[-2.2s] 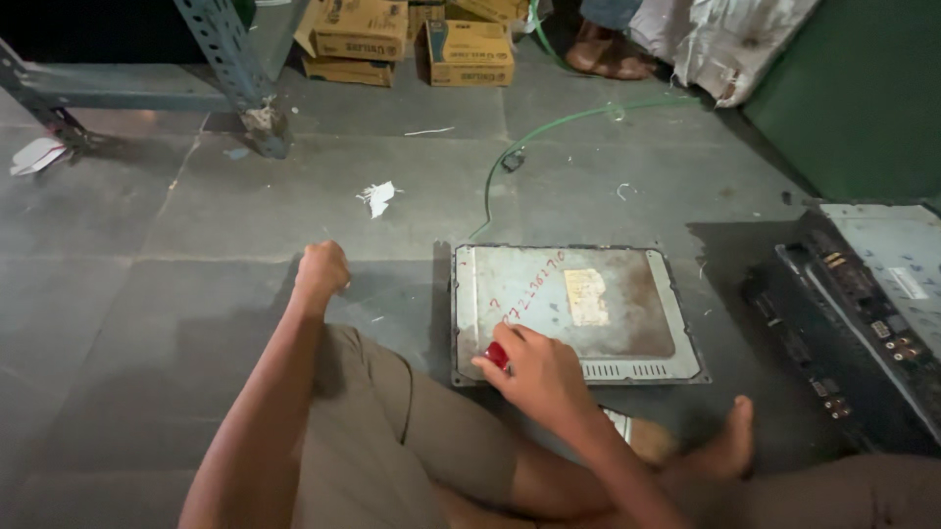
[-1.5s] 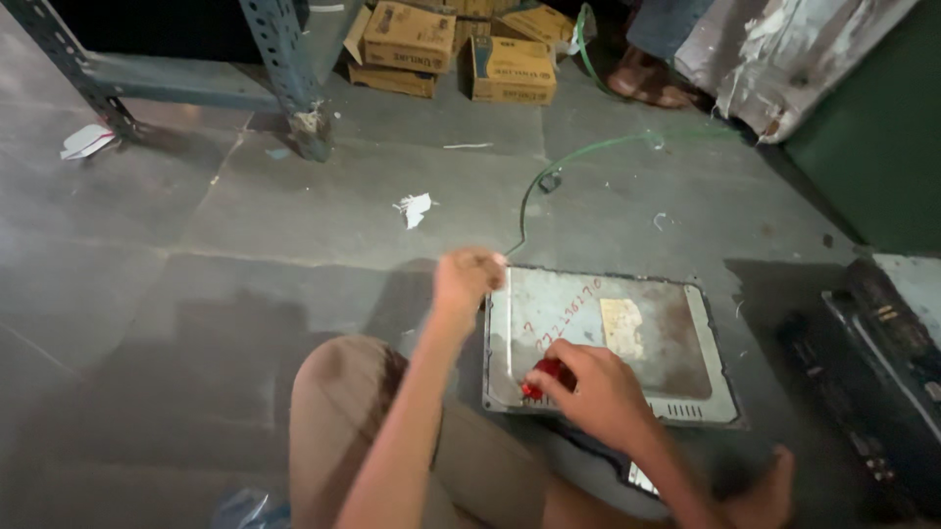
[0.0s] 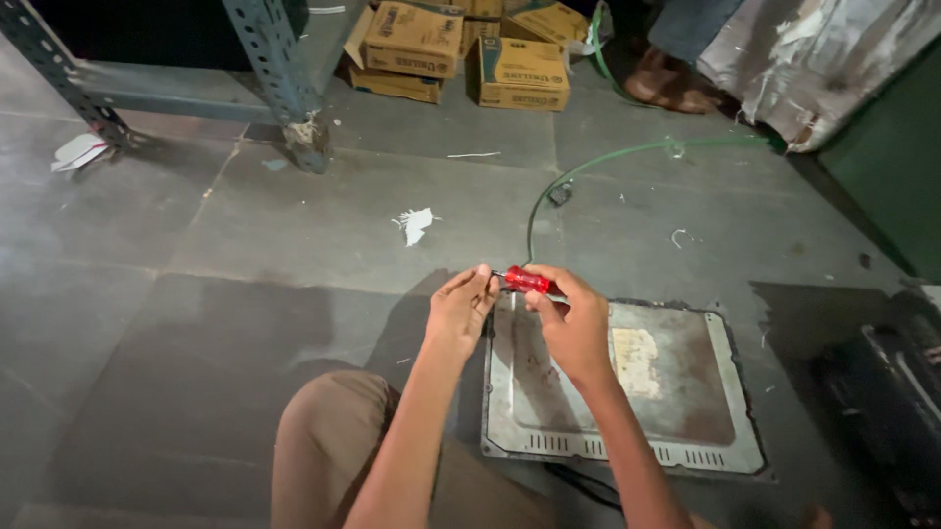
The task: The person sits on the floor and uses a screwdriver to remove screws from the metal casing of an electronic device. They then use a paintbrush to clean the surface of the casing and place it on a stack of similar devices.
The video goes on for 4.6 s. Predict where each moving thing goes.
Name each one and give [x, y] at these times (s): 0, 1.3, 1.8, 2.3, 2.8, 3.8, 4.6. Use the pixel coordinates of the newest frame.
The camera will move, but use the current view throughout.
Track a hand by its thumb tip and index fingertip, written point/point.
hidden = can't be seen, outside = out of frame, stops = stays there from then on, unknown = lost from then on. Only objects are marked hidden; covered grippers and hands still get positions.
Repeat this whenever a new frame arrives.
red-handled screwdriver: [523, 281] [538, 292] [557, 307] [549, 307] [523, 298] hidden [532, 273]
left hand: [482, 271]/[486, 270] [504, 300]/[512, 285] [517, 285]/[524, 287] [489, 270]/[518, 289] [434, 251]/[475, 266] [436, 255]/[473, 269] [501, 309]/[504, 280]
right hand: [531, 295]/[531, 268] [555, 302]/[536, 279] [544, 310]/[540, 281] [540, 311]/[528, 281] [537, 308]/[514, 291] [511, 283]/[510, 262] [520, 281]/[523, 270]

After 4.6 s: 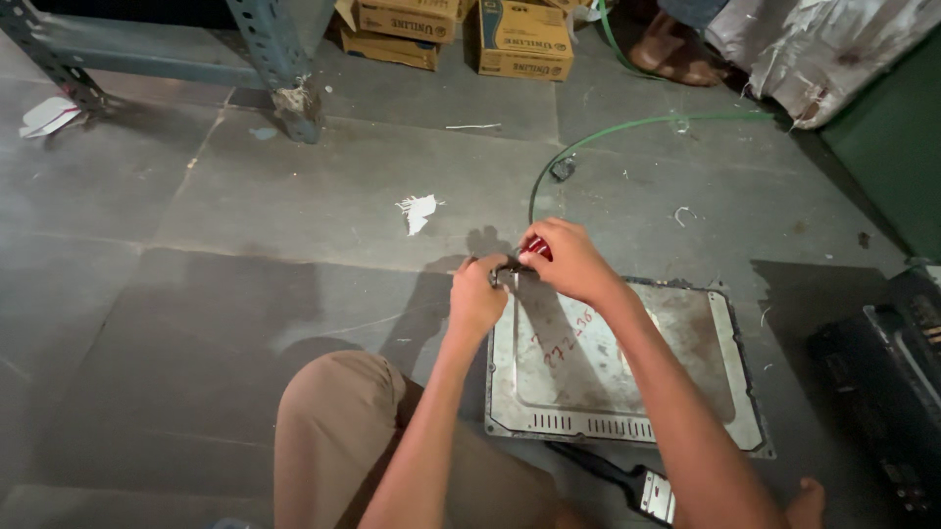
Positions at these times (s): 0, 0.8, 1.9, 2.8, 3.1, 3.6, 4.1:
red-handled screwdriver: [535, 250] [518, 252] hidden [512, 256] [512, 254] [517, 258] hidden
left hand: [500, 286]/[504, 256] [499, 279]/[500, 258] [487, 283]/[483, 255] stops
right hand: [523, 258]/[526, 246] [510, 260]/[516, 248] [504, 261]/[518, 248] [509, 273]/[515, 252] [513, 268]/[519, 248] [510, 271]/[525, 249] [506, 261]/[530, 254]

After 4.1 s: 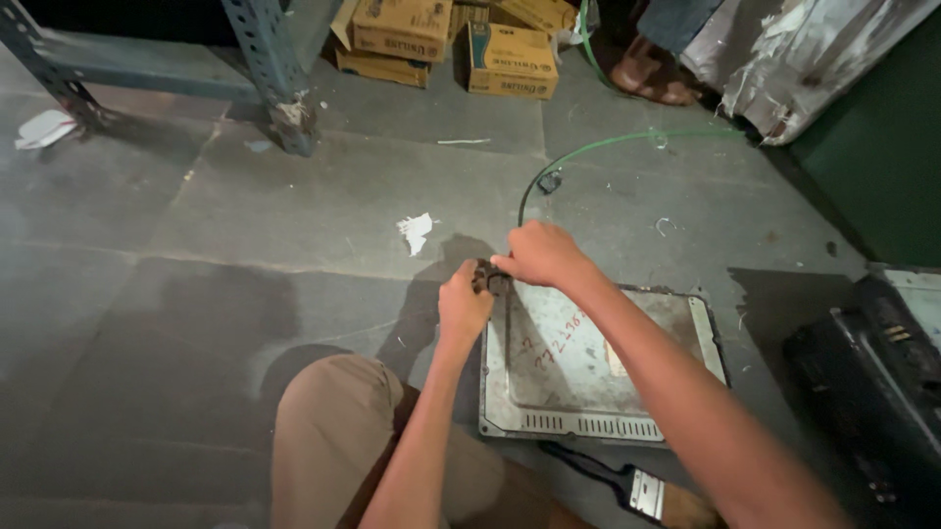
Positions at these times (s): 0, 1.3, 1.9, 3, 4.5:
left hand: [478, 283]/[478, 263] [481, 289]/[481, 260] [477, 306]/[468, 256] [346, 366]/[384, 344] [347, 328]/[347, 302]
right hand: [497, 267]/[520, 260] [488, 267]/[508, 256] [498, 272]/[499, 252] [502, 270]/[492, 252] [500, 258]/[501, 255]

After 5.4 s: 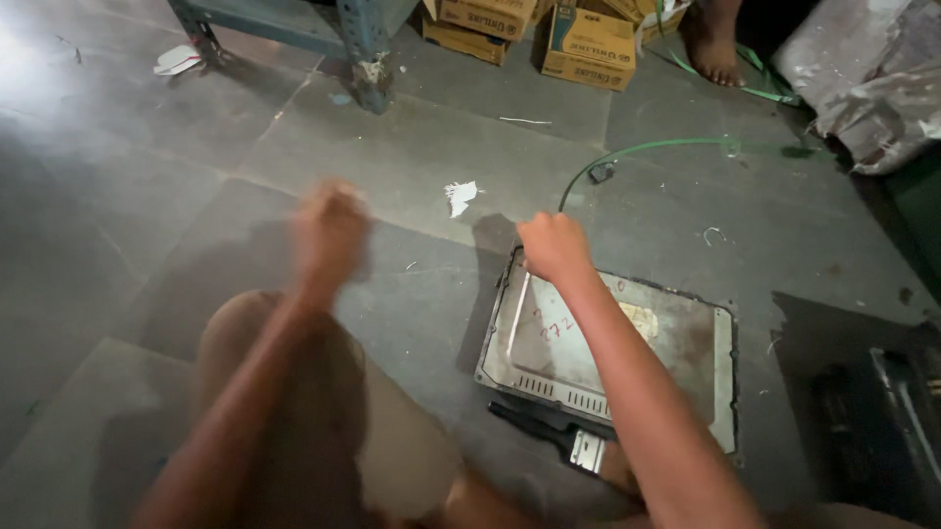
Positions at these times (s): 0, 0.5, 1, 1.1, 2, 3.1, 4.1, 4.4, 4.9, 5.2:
grey metal amplifier with red writing and yellow label: [612, 345] [605, 353] [610, 348] [609, 346] [609, 345] [608, 340] [593, 310] [592, 305] [581, 291] [591, 297]
left hand: [351, 201]/[353, 203] [486, 383]/[476, 370] [514, 389]/[499, 373] [512, 388]/[497, 379] [519, 390]/[493, 367] [512, 362]/[497, 367] [339, 238]/[331, 228] [310, 238]/[296, 233] [266, 343]/[244, 334] [224, 398]/[198, 390]
right hand: [532, 255]/[528, 241] [528, 260]/[530, 248] [529, 257]/[530, 237] [535, 253]/[531, 240] [532, 261]/[533, 250] [567, 354]/[585, 342] [628, 423]/[640, 407] [627, 400]/[632, 389] [620, 381]/[621, 383] [620, 399]/[620, 394]

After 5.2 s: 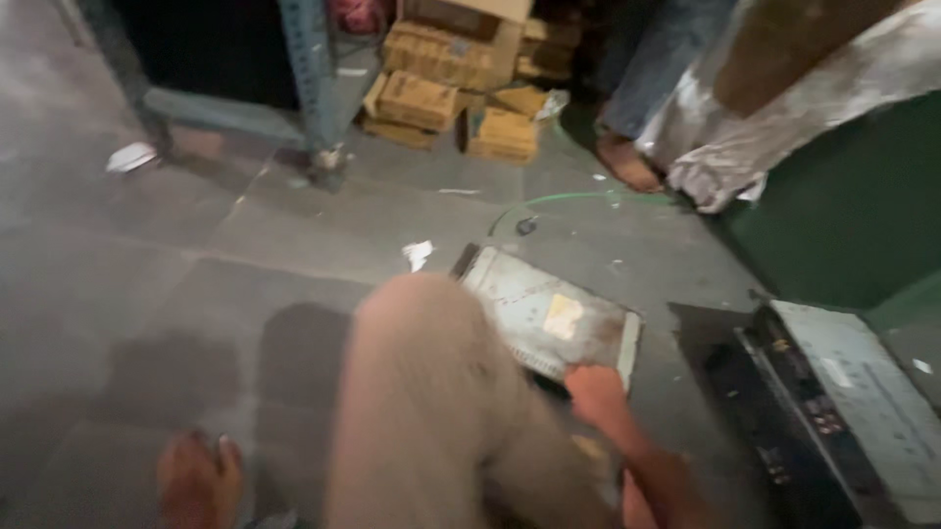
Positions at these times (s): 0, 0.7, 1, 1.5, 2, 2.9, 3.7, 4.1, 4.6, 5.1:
red-handled screwdriver: hidden hidden hidden hidden hidden hidden [579, 376] [479, 334] [462, 327] [461, 324]
grey metal amplifier with red writing and yellow label: [544, 314] [555, 325] [542, 320] [554, 327] [544, 320] [560, 315] [562, 318] [559, 337] stops
left hand: [225, 442]/[197, 437] [213, 450]/[202, 456] [197, 445]/[191, 455] [227, 449]/[227, 463] [235, 445]/[214, 465] [214, 441]/[196, 456] [566, 356]/[558, 349] [494, 339]/[481, 331] [475, 331]/[462, 326] [472, 327]/[460, 324]
right hand: [580, 393]/[580, 389] [590, 409]/[592, 388] [604, 427]/[609, 410] [575, 404]/[585, 392] [576, 396]/[588, 383] [600, 389]/[599, 380] [591, 340]/[595, 341] [641, 346]/[652, 343] [637, 369]/[644, 385] [651, 364]/[655, 377]

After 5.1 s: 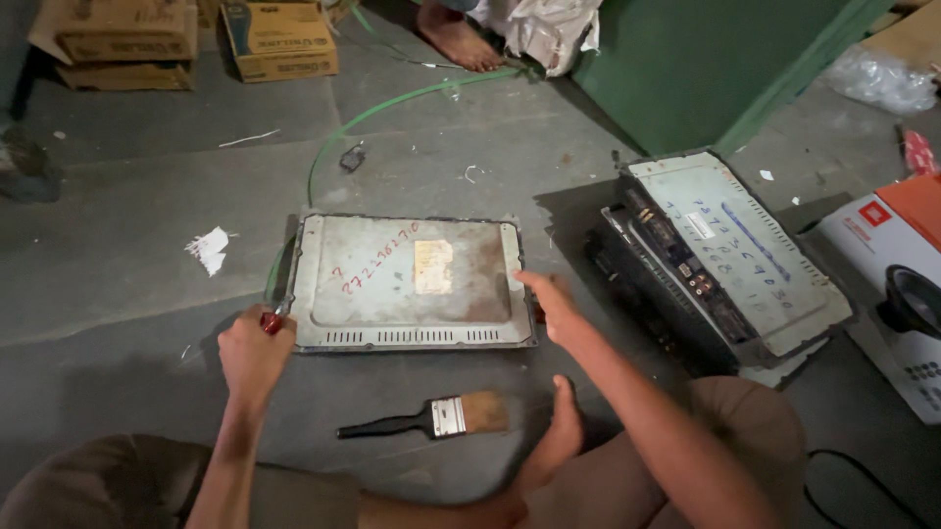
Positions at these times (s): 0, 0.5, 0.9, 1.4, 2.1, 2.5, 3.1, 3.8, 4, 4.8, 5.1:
red-handled screwdriver: [272, 320] [266, 316] [257, 331] [329, 324] [668, 235] [871, 397] [839, 440] [813, 442] [811, 445] [807, 438] hidden
grey metal amplifier with red writing and yellow label: [410, 281] [397, 286] [399, 287] [473, 298] outside outside outside [920, 436] [915, 440] [868, 439] [866, 430]
left hand: [287, 320]/[272, 319] [278, 323]/[264, 328] [270, 329]/[255, 336] [342, 322]/[328, 327] [692, 242]/[683, 253] [895, 404]/[871, 417] [854, 458]/[838, 462] [839, 457]/[836, 456] [834, 459]/[830, 458] [826, 451]/[818, 454] [783, 402]/[780, 408]
right hand: [518, 276]/[526, 286] [498, 289]/[513, 294] [498, 273]/[502, 273] [590, 286]/[583, 273] outside outside outside outside outside [940, 479]/outside [840, 324]/[829, 331]

